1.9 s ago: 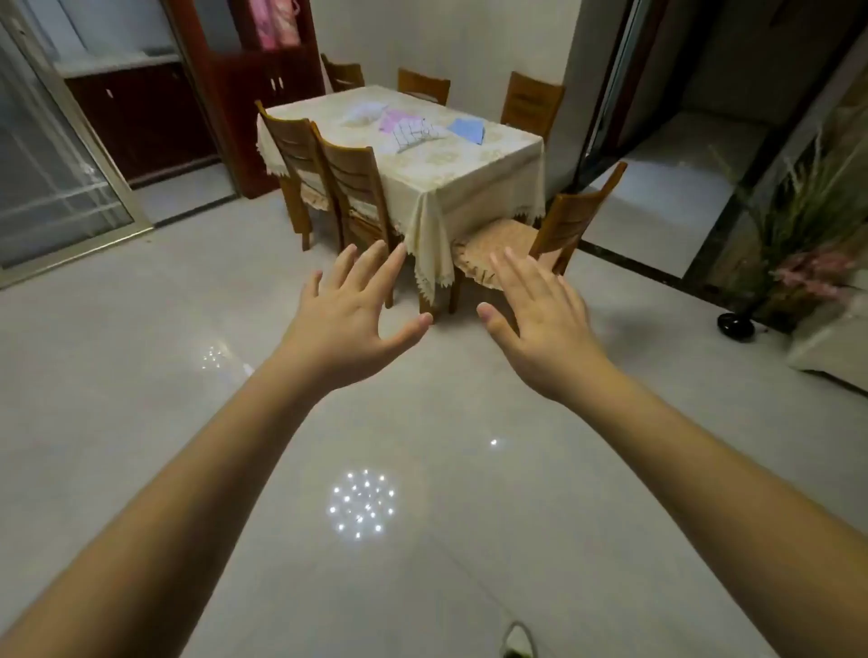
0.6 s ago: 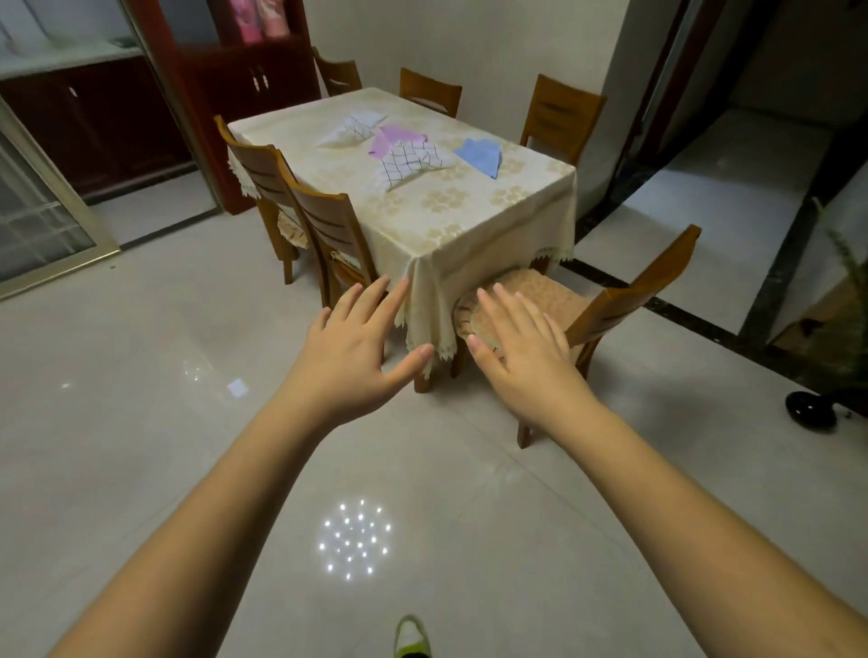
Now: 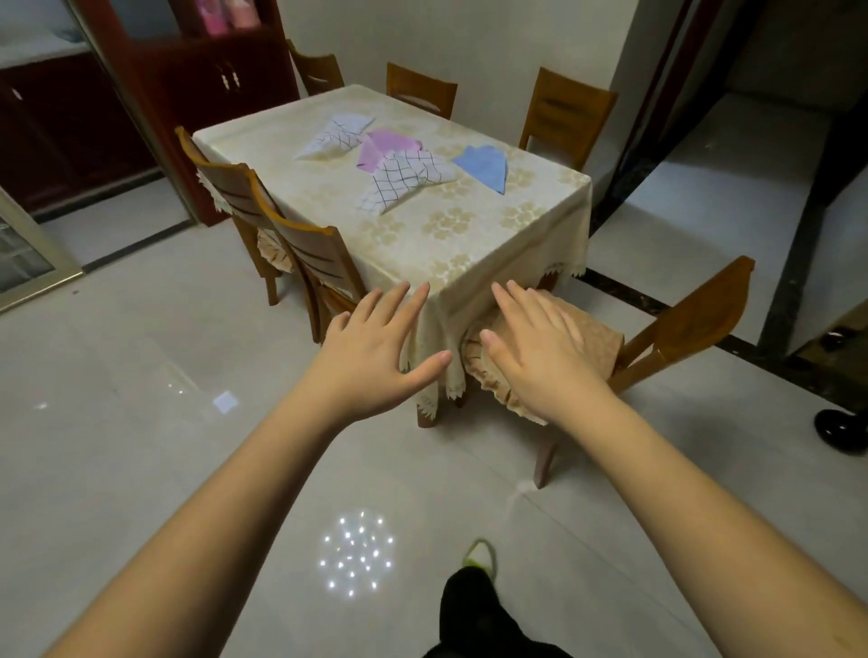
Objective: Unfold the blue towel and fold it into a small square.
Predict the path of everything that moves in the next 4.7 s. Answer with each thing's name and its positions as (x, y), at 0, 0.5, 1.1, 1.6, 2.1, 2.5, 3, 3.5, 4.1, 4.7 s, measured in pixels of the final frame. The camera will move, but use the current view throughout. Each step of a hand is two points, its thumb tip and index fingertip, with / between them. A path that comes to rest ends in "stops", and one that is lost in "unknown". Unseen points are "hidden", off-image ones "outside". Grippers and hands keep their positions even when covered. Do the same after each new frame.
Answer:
blue towel: (484, 167) (484, 167) (484, 167) (484, 167) (484, 167) (484, 167) (482, 159) (469, 171) (432, 195) (392, 191)
left hand: (448, 351)/(425, 278) (443, 222)/(426, 180) (417, 165)/(411, 143) (440, 152)/(437, 136) (460, 152)/(452, 144) (461, 162)/(454, 155) (456, 164)/(449, 159) (448, 187)/(445, 170) (408, 167)/(416, 163) (421, 129)/(412, 142)
right hand: (489, 328)/(498, 280) (476, 217)/(483, 191) (437, 173)/(447, 156) (461, 153)/(471, 143) (480, 168)/(484, 159) (489, 192)/(494, 189) (492, 176)/(494, 178) (467, 170)/(461, 168) (454, 155)/(455, 152) (424, 170)/(427, 143)

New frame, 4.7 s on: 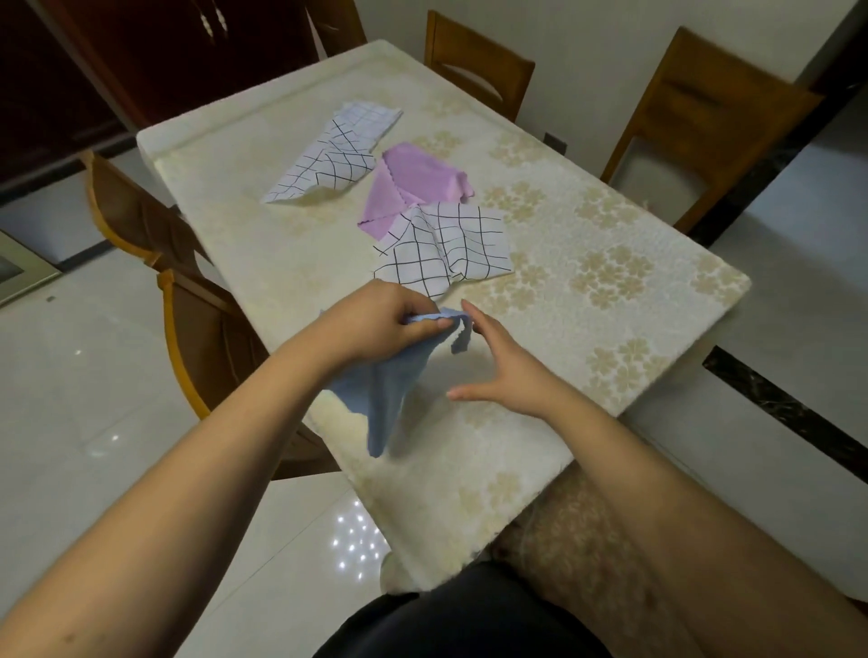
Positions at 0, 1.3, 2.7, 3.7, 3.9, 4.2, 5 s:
blue towel: (387, 377) (449, 363) (451, 400) (448, 399) (448, 396) stops
left hand: (449, 316)/(426, 334) (369, 303)/(365, 321) (375, 395)/(364, 390) (377, 391)/(382, 385) (375, 388)/(379, 381) (372, 383)/(377, 374) (363, 361)/(363, 359)
right hand: (448, 392)/(463, 305) (553, 318)/(551, 320) (521, 396)/(524, 384) (513, 399)/(510, 387) (516, 392)/(519, 369) (523, 387)/(526, 376) (548, 374)/(546, 370)

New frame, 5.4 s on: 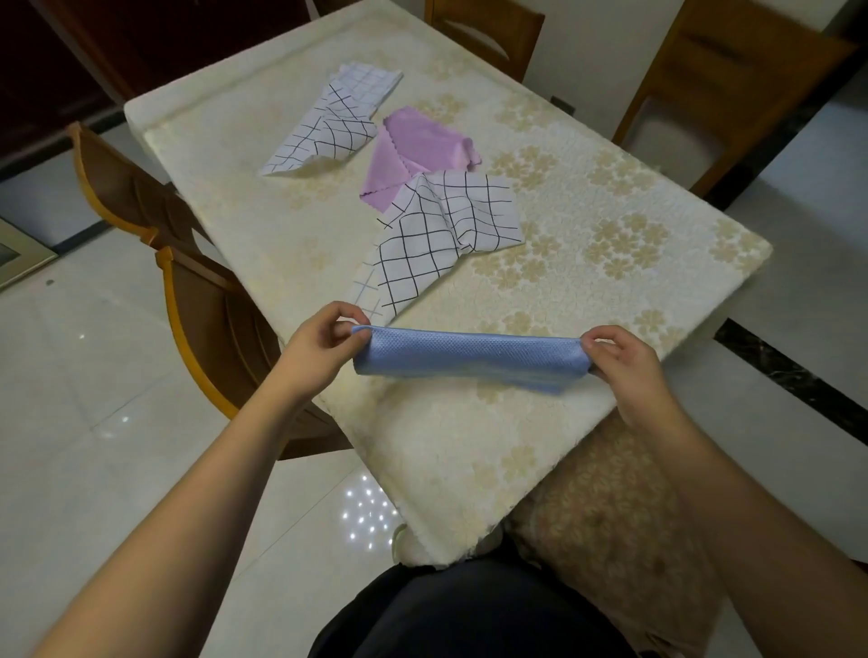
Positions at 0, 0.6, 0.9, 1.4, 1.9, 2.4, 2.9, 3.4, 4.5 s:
blue towel: (471, 355) (472, 386) (472, 386) (472, 386) (477, 388) (472, 357) (464, 337) (459, 353) (473, 288)
left hand: (368, 330)/(370, 324) (381, 348)/(382, 338) (419, 396)/(418, 407) (449, 350)/(452, 333) (468, 356)/(468, 349) (463, 314)/(467, 301) (437, 307)/(432, 292) (414, 316)/(416, 304) (419, 296)/(431, 288)
right hand: (582, 342)/(581, 339) (562, 377)/(564, 358) (546, 368)/(542, 350) (508, 377)/(500, 369) (519, 390)/(510, 384) (511, 373)/(514, 357) (510, 348)/(519, 323) (508, 343)/(511, 324) (523, 312)/(521, 300)

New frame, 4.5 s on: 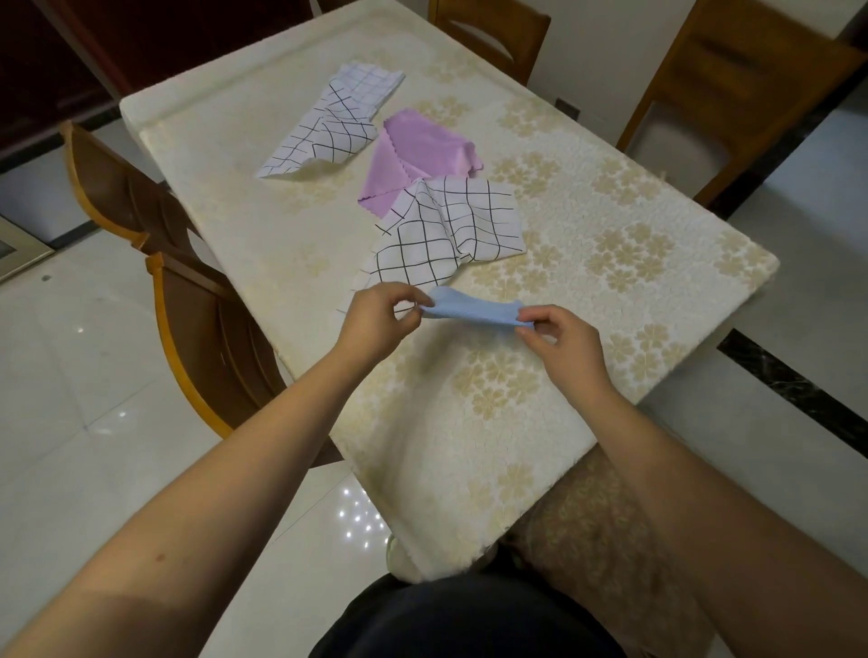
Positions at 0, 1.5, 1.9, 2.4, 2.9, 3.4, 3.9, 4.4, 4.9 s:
blue towel: (471, 308) (466, 401) (463, 402) (461, 402) (468, 396) (464, 388) (522, 348) (544, 336) (544, 338)
left hand: (415, 311)/(428, 304) (437, 373)/(427, 369) (427, 375)/(419, 372) (428, 376)/(418, 374) (440, 372)/(426, 369) (436, 387)/(427, 379) (466, 345)/(476, 341) (478, 344)/(479, 337) (498, 339)/(495, 334)
right hand: (523, 330)/(521, 317) (505, 374)/(509, 365) (502, 371)/(504, 366) (492, 374)/(496, 366) (508, 373)/(510, 356) (504, 373)/(512, 366) (571, 349)/(570, 331) (585, 349)/(597, 328) (587, 335)/(595, 336)

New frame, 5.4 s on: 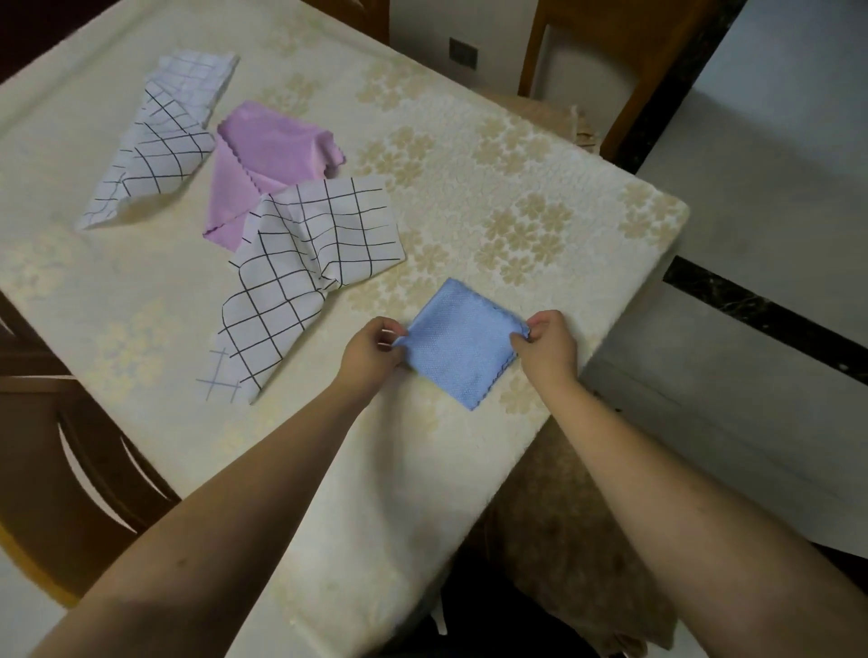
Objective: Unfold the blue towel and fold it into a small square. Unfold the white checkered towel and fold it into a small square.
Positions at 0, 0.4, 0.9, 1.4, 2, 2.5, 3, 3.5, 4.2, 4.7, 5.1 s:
blue towel: (461, 342) (516, 309) stops
white checkered towel: (300, 269) (300, 269) (300, 269) (303, 260) (312, 348) (317, 394) (336, 381) (362, 413) (352, 414) (346, 424) (348, 424)
left hand: (399, 351)/(403, 342) (458, 315)/(467, 303) (382, 341)/(392, 325) (257, 344)/(262, 331) (297, 455)/(321, 418) (322, 523)/(333, 480) (264, 539)/(290, 516) (258, 470)/(255, 437) (222, 428)/(210, 424) (191, 426)/(175, 426) (187, 429)/(175, 423)
right hand: (515, 337)/(527, 328) (584, 312)/(591, 292) (496, 374)/(503, 350) (413, 378)/(416, 341) (322, 381)/(344, 336) (350, 411)/(351, 374) (422, 439)/(407, 418) (470, 434)/(477, 407) (442, 440)/(432, 438) (492, 481)/(459, 483) (440, 420)/(472, 423)

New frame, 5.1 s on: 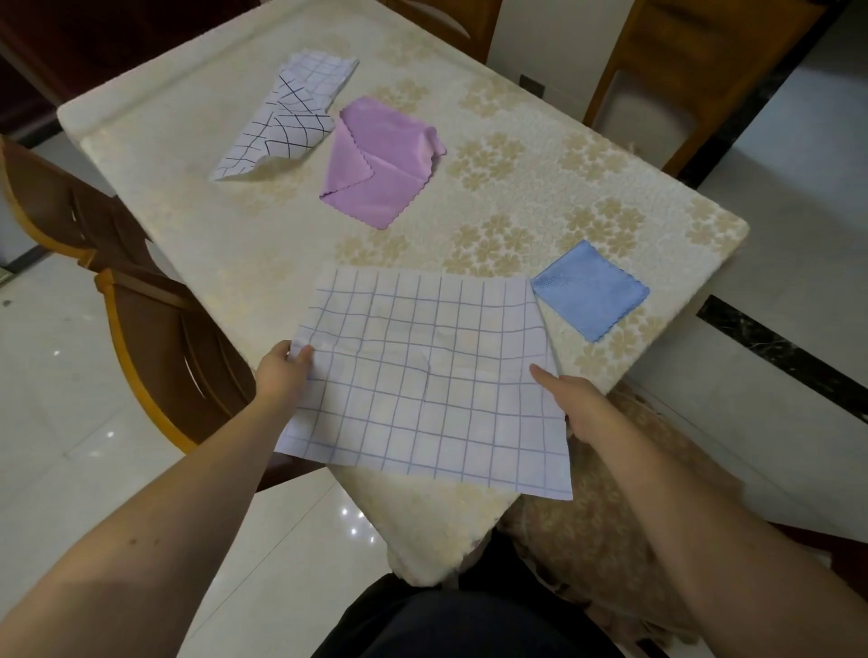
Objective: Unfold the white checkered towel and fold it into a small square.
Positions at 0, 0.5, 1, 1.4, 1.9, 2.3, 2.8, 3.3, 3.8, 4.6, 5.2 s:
white checkered towel: (426, 374) (432, 382) (438, 389) (446, 392) (438, 399) (433, 394) (428, 396) (442, 391) (441, 395) (451, 389) (448, 382)
left hand: (308, 345)/(290, 343) (319, 343)/(301, 344) (308, 344)/(306, 341) (312, 346)/(304, 333) (315, 346)/(322, 336) (294, 337)/(299, 325) (264, 323)/(273, 314) (277, 341)/(271, 344) (292, 322)/(297, 313) (332, 390)/(303, 387) (330, 390)/(297, 391)
right hand: (530, 363)/(547, 379) (550, 373)/(567, 359) (569, 397)/(570, 377) (577, 377)/(612, 360) (566, 426)/(564, 406) (581, 404)/(581, 391) (603, 388)/(605, 373) (620, 369)/(626, 373) (601, 351)/(601, 341) (502, 366)/(497, 345) (448, 414)/(443, 379)

